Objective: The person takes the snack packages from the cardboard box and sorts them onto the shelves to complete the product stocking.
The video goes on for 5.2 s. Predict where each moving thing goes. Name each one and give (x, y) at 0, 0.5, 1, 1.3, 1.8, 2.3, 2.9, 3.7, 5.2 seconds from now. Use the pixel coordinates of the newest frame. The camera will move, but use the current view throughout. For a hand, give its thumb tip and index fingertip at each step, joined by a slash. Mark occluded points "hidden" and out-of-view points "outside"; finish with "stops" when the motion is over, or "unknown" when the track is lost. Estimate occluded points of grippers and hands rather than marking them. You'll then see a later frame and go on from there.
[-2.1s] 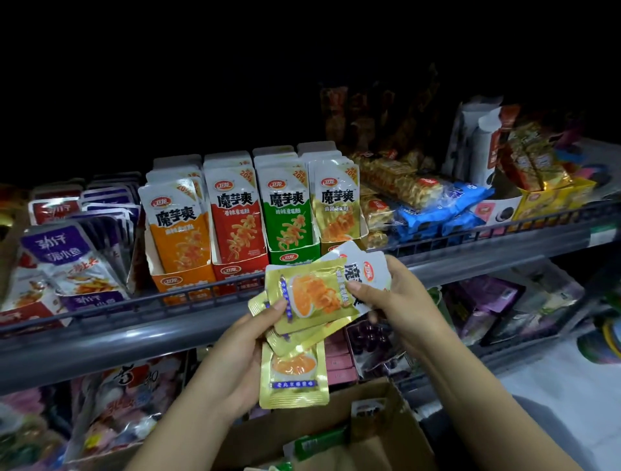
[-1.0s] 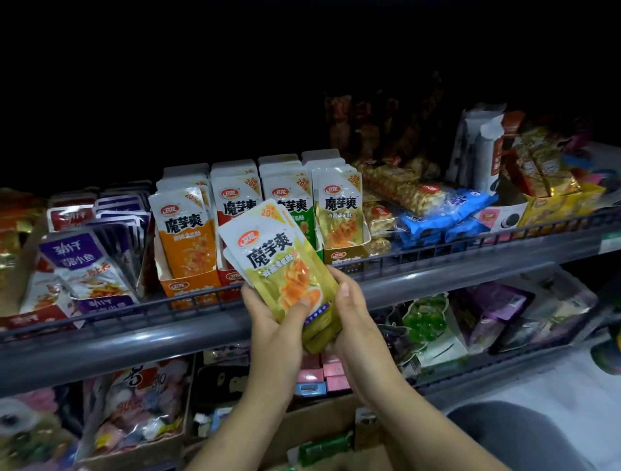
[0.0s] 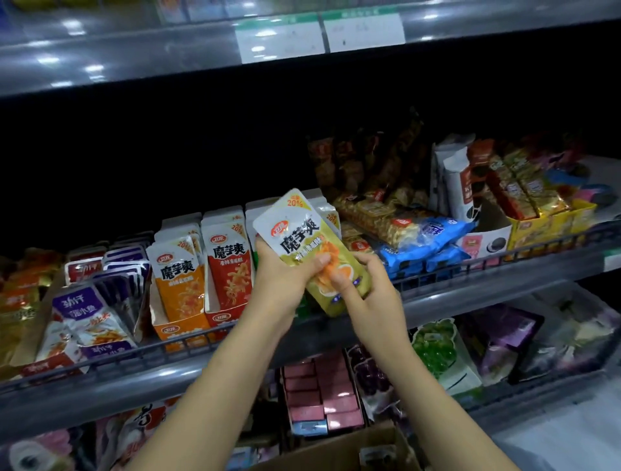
stack of yellow snack packets: (310, 253) (319, 243) (321, 248) (324, 250) (325, 252) (322, 253) (318, 245) stops
left hand: (325, 256)/(289, 232) (329, 252)/(294, 224) (334, 253)/(320, 190) (331, 263)/(319, 200) (330, 264)/(325, 198) (344, 239)/(324, 181) (335, 386)/(338, 364) outside outside
right hand: (333, 269)/(341, 256) (344, 306)/(342, 276) (340, 322)/(344, 277) (343, 317)/(346, 276) (346, 321)/(340, 281) (342, 329)/(339, 278) (373, 450)/(365, 410) outside outside/(363, 460)

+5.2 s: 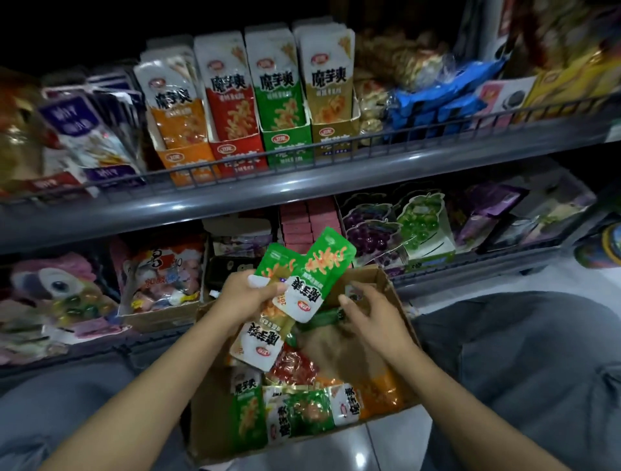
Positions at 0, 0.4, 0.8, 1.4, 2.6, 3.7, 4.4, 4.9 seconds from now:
pair of green snack packets: (310, 272) (313, 255) (308, 251) (331, 237) (282, 270) (247, 133) (262, 83) (211, 36)
yellow snack packet: (264, 335) (297, 334) (292, 311) (288, 329) (255, 263) (231, 199) (219, 169) (230, 177)
orange snack packet: hidden (304, 391) (305, 366) (254, 378) (275, 323) (260, 249) (248, 224) (246, 239)
left hand: (285, 286)/(278, 287) (294, 279)/(303, 283) (287, 264)/(296, 268) (297, 314)/(297, 279) (275, 252)/(262, 236) (239, 165)/(230, 158) (228, 143)/(216, 136) (241, 157)/(226, 139)
right hand: (341, 296)/(351, 282) (302, 279)/(301, 273) (301, 283)/(303, 278) (323, 263)/(324, 260) (298, 320)/(289, 290) (291, 147)/(301, 130) (276, 75)/(256, 37) (216, 94)/(235, 108)

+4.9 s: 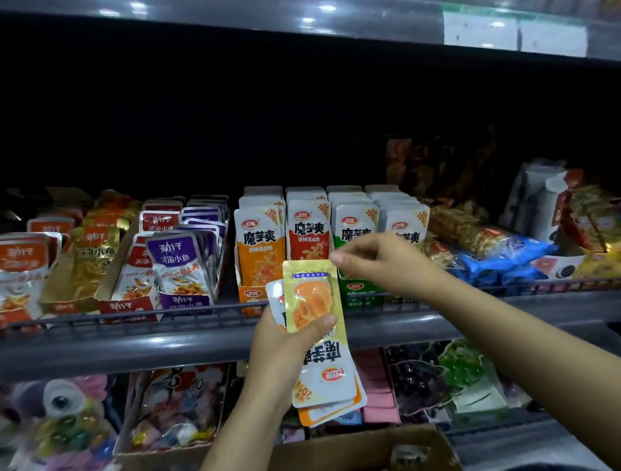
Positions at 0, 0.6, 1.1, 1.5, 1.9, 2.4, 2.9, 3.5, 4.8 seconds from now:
yellow snack packet: (318, 332) (297, 312) (384, 243) (423, 228) (405, 244) stops
orange snack packet: (332, 412) (325, 368) (305, 334) (321, 342) (331, 348) (324, 337) (338, 277) (297, 298) (260, 246)
yellow snack packet: hidden hidden hidden hidden (277, 313) (274, 321) (305, 328) (305, 361) (290, 306)
left hand: (333, 314)/(318, 292) (300, 304)/(296, 288) (305, 308)/(300, 295) (326, 316)/(319, 299) (343, 327)/(332, 307) (335, 323)/(328, 304) (272, 294)/(288, 277) (294, 313)/(281, 286) (271, 294)/(260, 278)
right hand: (326, 259)/(329, 263) (337, 326)/(342, 321) (419, 209)/(419, 202) (449, 188)/(433, 185) (409, 233)/(407, 205) (337, 333)/(337, 311) (351, 265)/(349, 279) (302, 286)/(305, 266) (308, 323)/(314, 308)

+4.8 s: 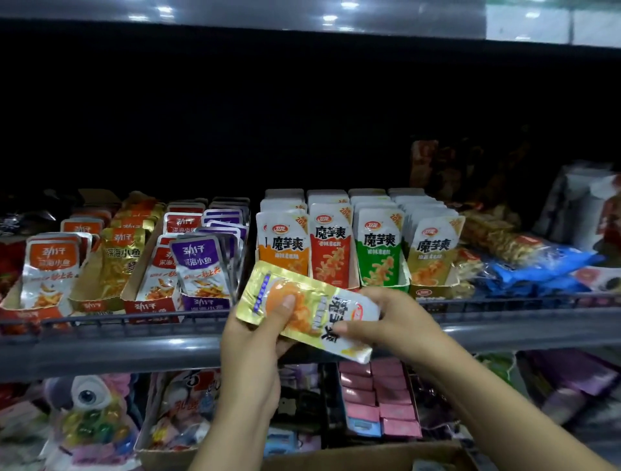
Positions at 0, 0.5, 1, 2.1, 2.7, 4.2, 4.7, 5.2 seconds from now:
yellow snack packet: (309, 311) (399, 315) (479, 226) (426, 250) stops
left hand: (293, 300)/(282, 284) (387, 331)/(393, 333) (413, 284)/(405, 266) outside/(404, 467) outside outside outside (392, 438)/(388, 422)
right hand: (331, 332)/(336, 316) (420, 282)/(426, 273) (498, 227)/(512, 226) outside/(473, 462) outside outside outside (421, 467)/(418, 447)

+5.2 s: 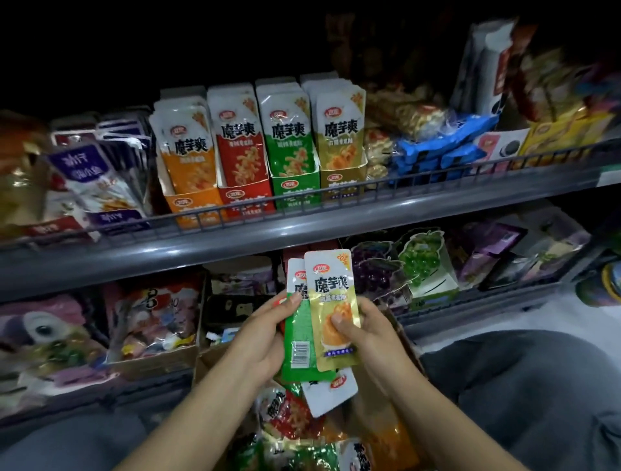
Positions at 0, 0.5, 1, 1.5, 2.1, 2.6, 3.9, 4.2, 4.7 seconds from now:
yellow snack packet: (333, 308) (341, 226) (341, 129) (341, 135) stops
green snack packet: (303, 325) (293, 241) (278, 206) (279, 207) (282, 185) (284, 112) (291, 151) stops
red snack packet: (325, 387) (272, 247) (250, 213) (250, 210) (252, 235) (237, 225) (264, 191) (235, 173) (252, 117)
left hand: (304, 300)/(309, 293) (293, 248)/(294, 228) (274, 206)/(271, 191) (276, 209)/(270, 193) (234, 187)/(242, 181) (205, 174)/(218, 174) (173, 158)/(204, 173) (184, 161)/(211, 165) (224, 173)/(184, 126)
right hand: (332, 317)/(332, 305) (333, 232)/(341, 217) (343, 130)/(352, 119) (342, 119)/(357, 98) (325, 136)/(304, 133) (276, 38)/(266, 43) (242, 143)/(269, 160) (223, 126)/(234, 131) (241, 84)/(245, 57)

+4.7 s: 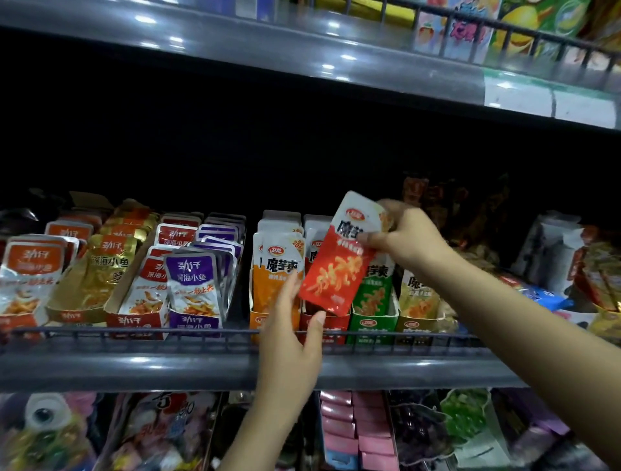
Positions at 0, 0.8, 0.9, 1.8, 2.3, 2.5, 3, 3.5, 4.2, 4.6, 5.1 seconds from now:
red snack packet: (343, 253) (323, 267) (322, 271) (323, 276) stops
orange snack packet: hidden hidden hidden hidden outside outside outside outside (367, 465) (353, 470) outside
left hand: (324, 311)/(301, 264) (320, 343)/(311, 305) (315, 338)/(300, 300) outside/(359, 438) outside outside outside outside outside outside outside
right hand: (354, 235)/(361, 214) (314, 238)/(312, 216) (305, 237)/(301, 224) outside/(403, 458) outside outside outside outside outside outside outside

